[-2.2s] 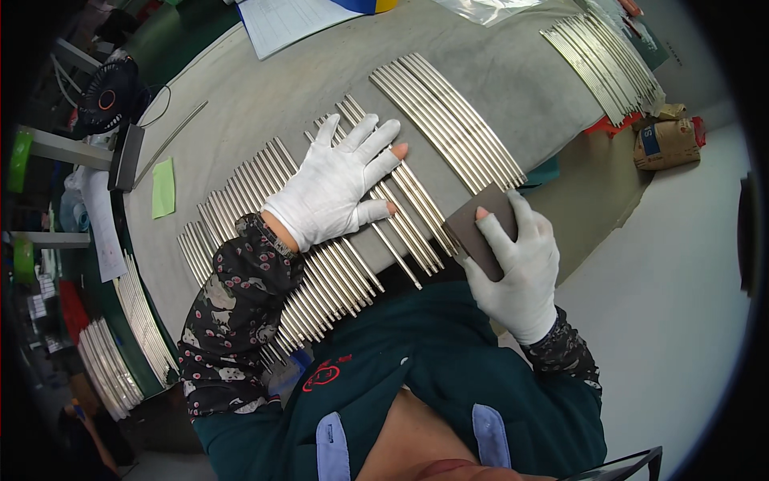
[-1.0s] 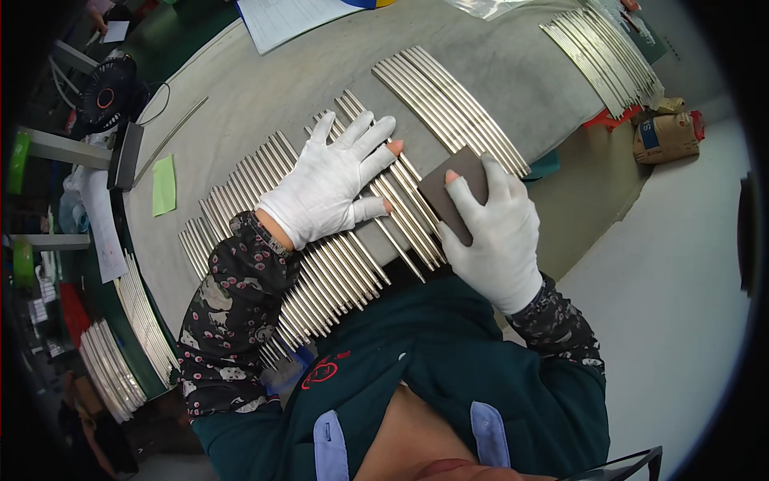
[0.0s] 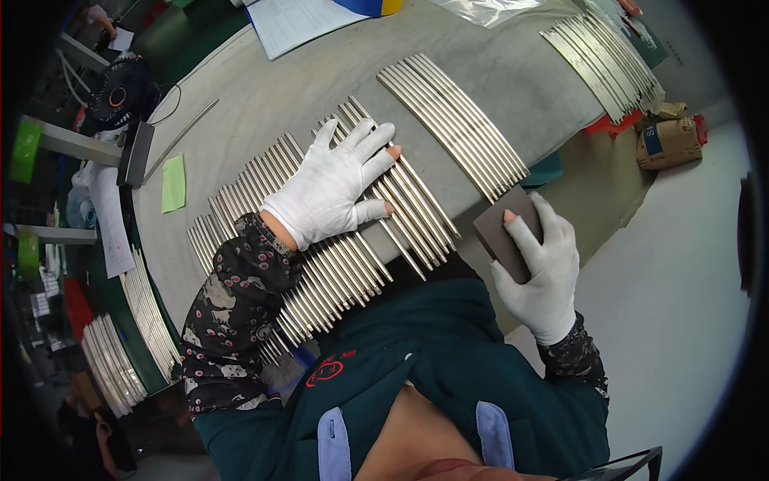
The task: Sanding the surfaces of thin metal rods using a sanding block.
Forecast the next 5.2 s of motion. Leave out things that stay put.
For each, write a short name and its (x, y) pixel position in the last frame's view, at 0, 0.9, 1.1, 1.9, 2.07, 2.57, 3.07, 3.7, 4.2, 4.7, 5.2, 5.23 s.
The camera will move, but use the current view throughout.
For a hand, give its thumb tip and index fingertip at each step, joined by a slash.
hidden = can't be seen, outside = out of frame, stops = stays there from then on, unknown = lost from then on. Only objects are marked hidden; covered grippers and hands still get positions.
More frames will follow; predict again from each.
dark brown sanding block: (511, 233) (484, 222) (459, 189) (500, 227) (467, 189) (493, 223) (487, 236) (507, 242) (495, 237) (470, 206) (491, 221) (499, 215)
left hand: (393, 214)/(399, 146) (411, 210)/(412, 138) (410, 208)/(411, 138) (412, 202)/(416, 133) (415, 200)/(418, 131) (414, 198)/(418, 128) (395, 223)/(404, 151) (399, 219)/(403, 149) (411, 213)/(416, 142) stops
right hand: (498, 265)/(508, 215) (477, 253)/(481, 205) (455, 221)/(455, 172) (493, 255)/(502, 208) (459, 222)/(462, 173) (490, 255)/(495, 209) (480, 267)/(485, 218) (500, 275)/(508, 226) (486, 269)/(492, 220) (466, 239)/(467, 188) (489, 249)/(492, 205) (497, 243)/(503, 199)

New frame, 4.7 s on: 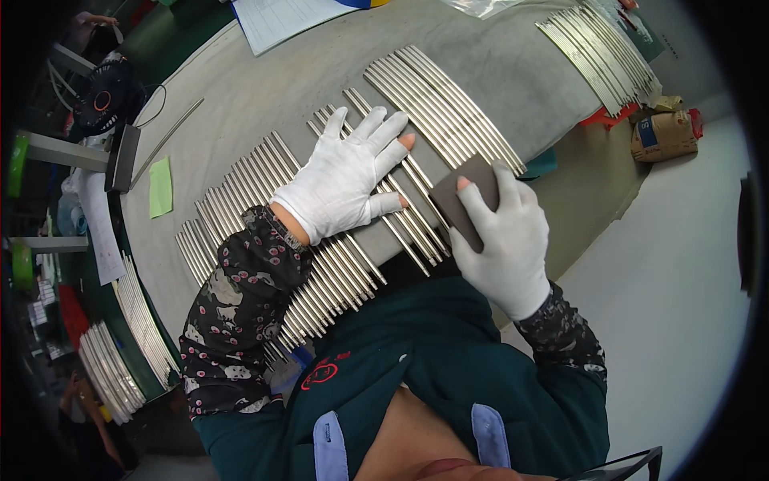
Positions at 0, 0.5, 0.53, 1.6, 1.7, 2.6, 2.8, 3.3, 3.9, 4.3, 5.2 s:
dark brown sanding block: (466, 201) (487, 216) (496, 209) (447, 201) (475, 238) (442, 198) (475, 204) (501, 228) (480, 231) (567, 196) (527, 227)
small bunch of metal rods: (389, 184) (389, 183) (389, 182) (383, 187) (386, 187) (381, 190) (385, 188) (384, 185) (386, 189) (388, 184) (373, 195)
left hand: (409, 207)/(409, 134) (405, 206)/(410, 134) (403, 207)/(408, 136) (395, 223)/(392, 146) (394, 220)/(393, 145) (386, 227)/(385, 151) (385, 221)/(387, 149) (414, 200)/(414, 129) (408, 213)/(408, 135) (410, 219)/(400, 164) (422, 181)/(418, 130)
right hand: (462, 234)/(463, 183) (486, 244)/(489, 200) (494, 238)/(500, 194) (445, 232)/(445, 186) (472, 268)/(472, 223) (440, 228)/(438, 183) (478, 236)/(474, 188) (490, 260)/(499, 212) (470, 260)/(475, 213) (546, 221)/(574, 175) (511, 257)/(527, 212)

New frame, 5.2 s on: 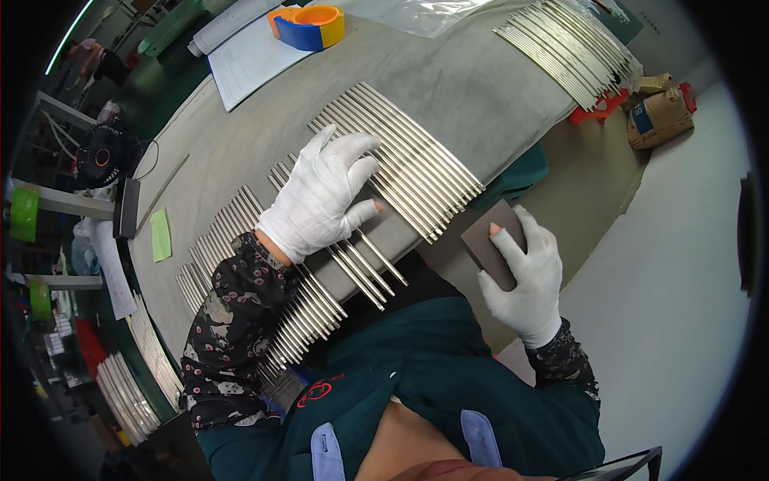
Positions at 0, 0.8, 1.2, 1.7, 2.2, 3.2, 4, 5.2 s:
dark brown sanding block: (495, 244) (515, 221) (494, 217) (518, 207) (489, 167) (491, 235) (457, 273) (425, 235)
small bunch of metal rods: (336, 233) (336, 233) (336, 233) (336, 233) (336, 233) (346, 227) (351, 210) (352, 209)
left hand: (381, 214)/(373, 165) (411, 219)/(413, 146) (419, 205)/(419, 136) (423, 170)/(420, 117) (420, 175)/(416, 123) (328, 243)/(347, 195) (345, 251)/(345, 179) (352, 252)/(347, 176)
right hand: (484, 275)/(491, 230) (511, 249)/(515, 206) (489, 248)/(493, 205) (510, 235)/(517, 193) (484, 188)/(485, 146) (489, 262)/(487, 217) (457, 304)/(451, 260) (429, 263)/(418, 220)

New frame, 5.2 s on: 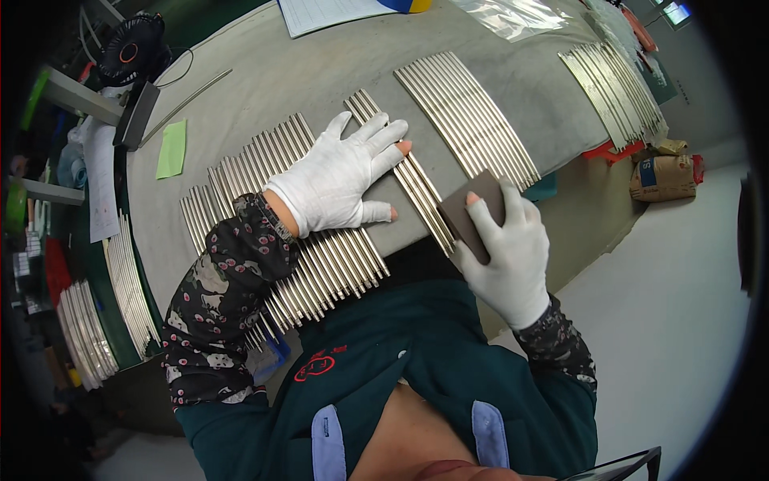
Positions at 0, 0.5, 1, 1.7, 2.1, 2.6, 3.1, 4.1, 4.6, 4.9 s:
dark brown sanding block: (472, 216) (470, 204) (479, 218) (478, 206) (493, 221) (527, 247) (504, 247) (456, 197) (503, 250) (496, 233)
small bunch of metal rods: (406, 172) (408, 171) (410, 170) (417, 169) (423, 165) (426, 165) (417, 169) (403, 171) (417, 169) (417, 169)
right hand: (466, 246)/(472, 200) (460, 231)/(470, 186) (472, 246)/(477, 200) (472, 231)/(479, 187) (483, 250)/(492, 204) (516, 277)/(529, 232) (494, 274)/(504, 231) (453, 234)/(458, 187) (493, 275)/(500, 230) (487, 263)/(497, 219)

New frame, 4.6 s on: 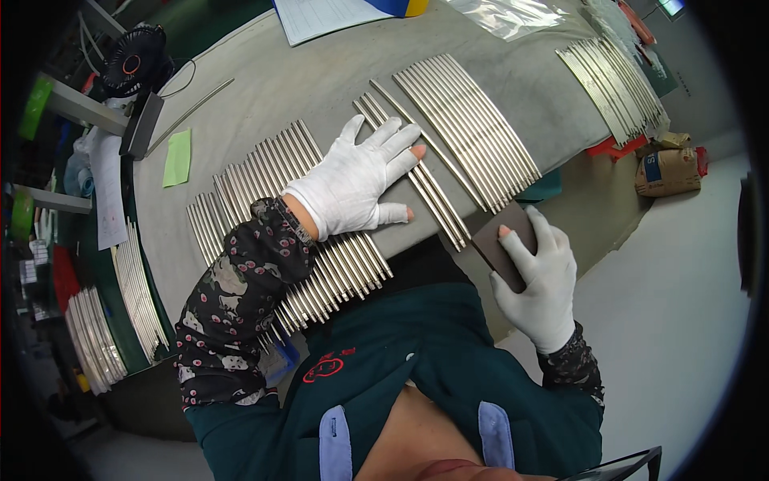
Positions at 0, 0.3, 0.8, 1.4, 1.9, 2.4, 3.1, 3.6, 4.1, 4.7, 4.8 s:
dark brown sanding block: (506, 247) (498, 230) (516, 236) (482, 238) (497, 243) (476, 236) (480, 236) (447, 197) (484, 245) (455, 220) (465, 233)
small bunch of metal rods: (418, 170) (418, 170) (417, 170) (419, 176) (411, 172) (412, 174) (412, 176) (405, 171) stops
left hand: (407, 217)/(415, 144) (414, 216)/(420, 141) (408, 218)/(420, 143) (406, 225)/(417, 146) (397, 229)/(411, 148) unknown
right hand: (497, 272)/(502, 227) (490, 260)/(497, 216) (505, 266)/(513, 222) (473, 259)/(476, 213) (488, 273)/(496, 225) (466, 258)/(470, 211) (476, 266)/(478, 219) (440, 226)/(444, 179) (476, 278)/(482, 230) (452, 251)/(455, 203) (458, 262)/(463, 215)

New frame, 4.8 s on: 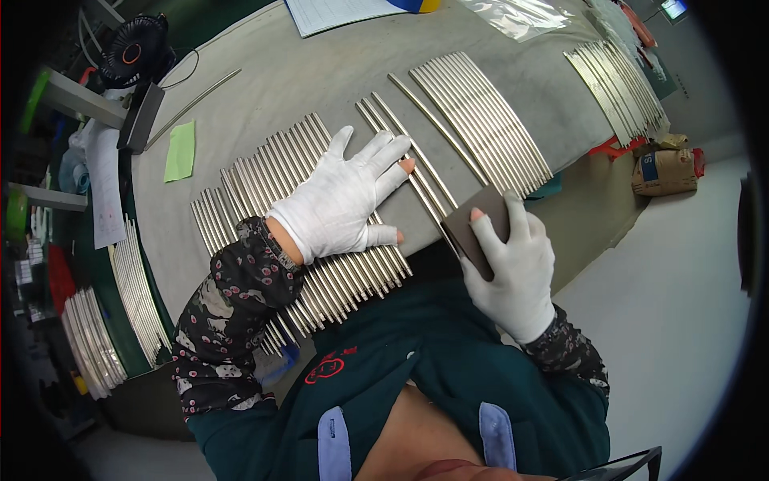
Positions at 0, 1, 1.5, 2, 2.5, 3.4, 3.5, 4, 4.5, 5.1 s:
dark brown sanding block: (477, 231) (544, 233) (503, 247) (520, 248) (515, 235) (561, 200) (562, 205) (561, 212) (560, 210) (509, 162)
small bunch of metal rods: (416, 171) (436, 160) (443, 153) hidden hidden hidden hidden hidden hidden hidden
left hand: (395, 240)/(406, 156) (436, 201)/(440, 131) (412, 174)/(417, 103) unknown
right hand: (470, 260)/(476, 213) (528, 259)/(549, 219) (493, 279)/(506, 237) (510, 275)/(524, 236) (502, 265)/(519, 218) (546, 224)/(568, 183) (545, 227)/(568, 187) (544, 233)/(567, 196) (543, 232)/(566, 193) (502, 188)/(512, 144)

